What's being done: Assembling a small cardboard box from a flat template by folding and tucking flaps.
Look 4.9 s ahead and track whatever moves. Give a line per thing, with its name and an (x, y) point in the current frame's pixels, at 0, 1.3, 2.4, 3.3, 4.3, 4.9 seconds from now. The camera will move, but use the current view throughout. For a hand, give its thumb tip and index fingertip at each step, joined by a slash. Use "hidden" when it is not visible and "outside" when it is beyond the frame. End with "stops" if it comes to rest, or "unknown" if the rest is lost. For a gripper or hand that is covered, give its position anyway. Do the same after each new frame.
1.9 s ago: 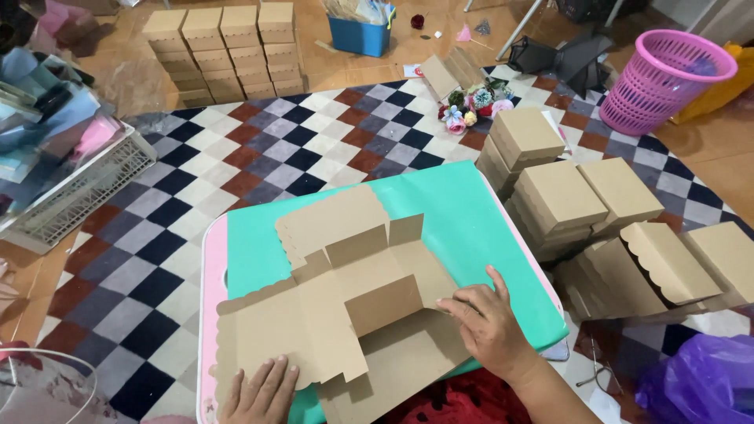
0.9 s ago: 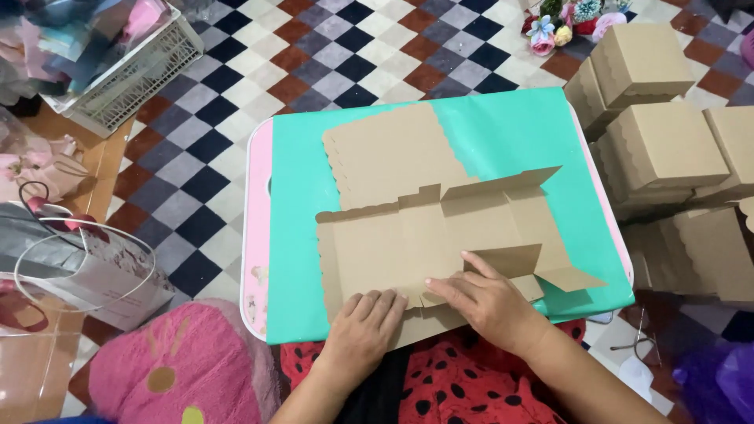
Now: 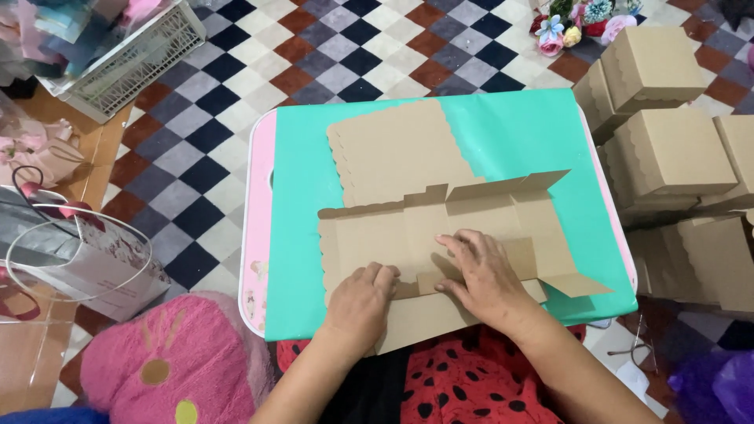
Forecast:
brown cardboard box template with scalloped lid: (442, 236) (436, 235) (425, 231) (414, 229) (411, 238) (410, 236)
left hand: (389, 288)/(392, 279) (329, 323)/(343, 304) (319, 287)/(311, 256) (434, 312)/(432, 284) (467, 252)/(480, 216) (476, 255)/(468, 217)
right hand: (438, 284)/(439, 239) (442, 277)/(415, 286) (477, 294)/(472, 298) (539, 297)/(525, 285) (537, 238)/(559, 201) (517, 210)/(529, 180)

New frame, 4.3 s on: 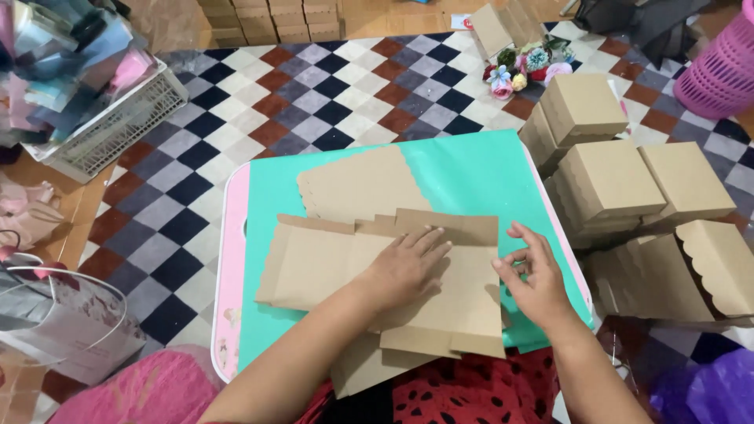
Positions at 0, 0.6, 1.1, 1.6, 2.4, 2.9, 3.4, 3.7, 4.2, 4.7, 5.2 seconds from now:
brown cardboard box template with scalloped lid: (383, 273) (382, 271) (368, 270) (366, 263) (372, 262) (364, 256) (399, 256) (407, 260) (412, 257) (411, 254) (409, 263)
left hand: (436, 283)/(446, 247) (443, 285)/(434, 249) (424, 234)/(426, 229) (451, 263)/(439, 222) (457, 263)/(475, 240) (416, 271)/(418, 259) (424, 283)/(418, 288) (432, 287)/(418, 286) (432, 285)/(418, 282) (421, 283)/(420, 278) (441, 295)/(433, 296)
right hand: (498, 264)/(514, 229) (479, 240)/(486, 211) (453, 241)/(458, 212) (463, 320)/(453, 323) (490, 297)/(471, 294) (447, 292)/(457, 266) (453, 278)/(478, 273) (453, 285)/(478, 276) (455, 281)/(477, 268) (476, 272)/(507, 258) (463, 287)/(480, 282)

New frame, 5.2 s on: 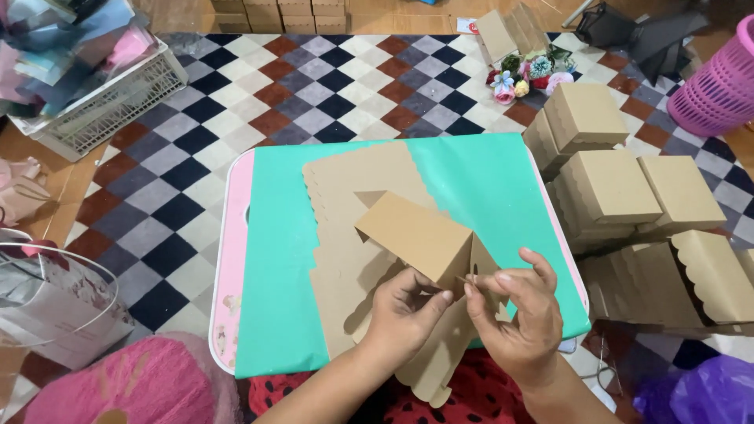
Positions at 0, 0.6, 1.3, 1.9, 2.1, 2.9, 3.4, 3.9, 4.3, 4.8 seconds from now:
brown cardboard box template with scalloped lid: (422, 259) (423, 257) (404, 249) (403, 250) (398, 252) (394, 245) (398, 265) (388, 283) (369, 284) (363, 275)
left hand: (450, 293)/(442, 293) (438, 299)/(441, 307) (444, 292)/(437, 294) (440, 292)/(432, 299) (440, 293)/(435, 294) (432, 283)/(425, 286) (444, 308)/(442, 309) (442, 327)/(438, 323) (409, 324)/(403, 326) (397, 322)/(403, 310)
right hand: (476, 286)/(498, 280) (472, 296)/(486, 305) (460, 296)/(504, 274) (455, 295)/(479, 289) (456, 292)/(477, 289) (447, 285)/(452, 288) (459, 310)/(492, 320) (457, 324)/(472, 329) (425, 326)/(427, 312) (413, 318)/(415, 301)

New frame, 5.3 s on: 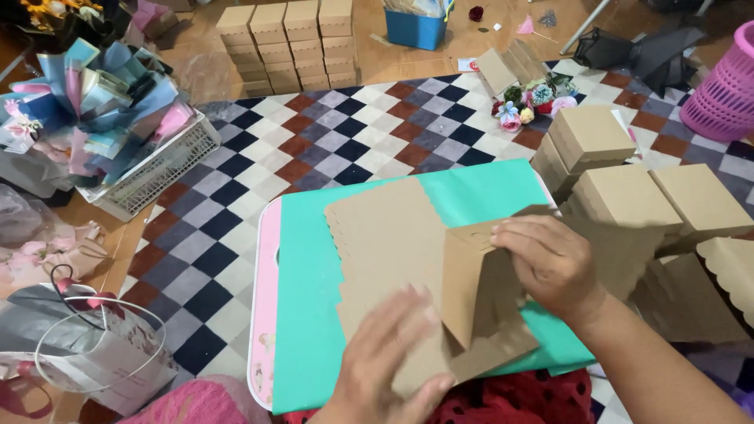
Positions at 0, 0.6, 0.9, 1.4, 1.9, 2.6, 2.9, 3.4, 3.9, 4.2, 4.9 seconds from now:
brown cardboard box template with scalloped lid: (489, 271) (415, 253) (410, 256) (380, 250) (378, 255) (378, 260) (377, 260) (377, 261) (379, 258) (379, 259) (383, 263)
left hand: (451, 378)/(433, 316) (368, 299)/(326, 285) (418, 335)/(414, 303) (389, 308)/(394, 319) (399, 314)/(391, 287) (394, 332)/(392, 330) (397, 331)/(393, 328) (395, 327)/(394, 322) (382, 321)/(383, 317) (386, 320)/(387, 330) (397, 327)/(402, 327)
right hand: (515, 233)/(495, 240) (473, 296)/(481, 294) (453, 339)/(464, 351) (435, 307)/(445, 317) (425, 312)/(438, 323) (410, 333)/(409, 333) (411, 328)/(408, 328) (417, 327)/(413, 324) (422, 319)/(430, 328) (418, 321)/(418, 323) (419, 333)/(426, 339)

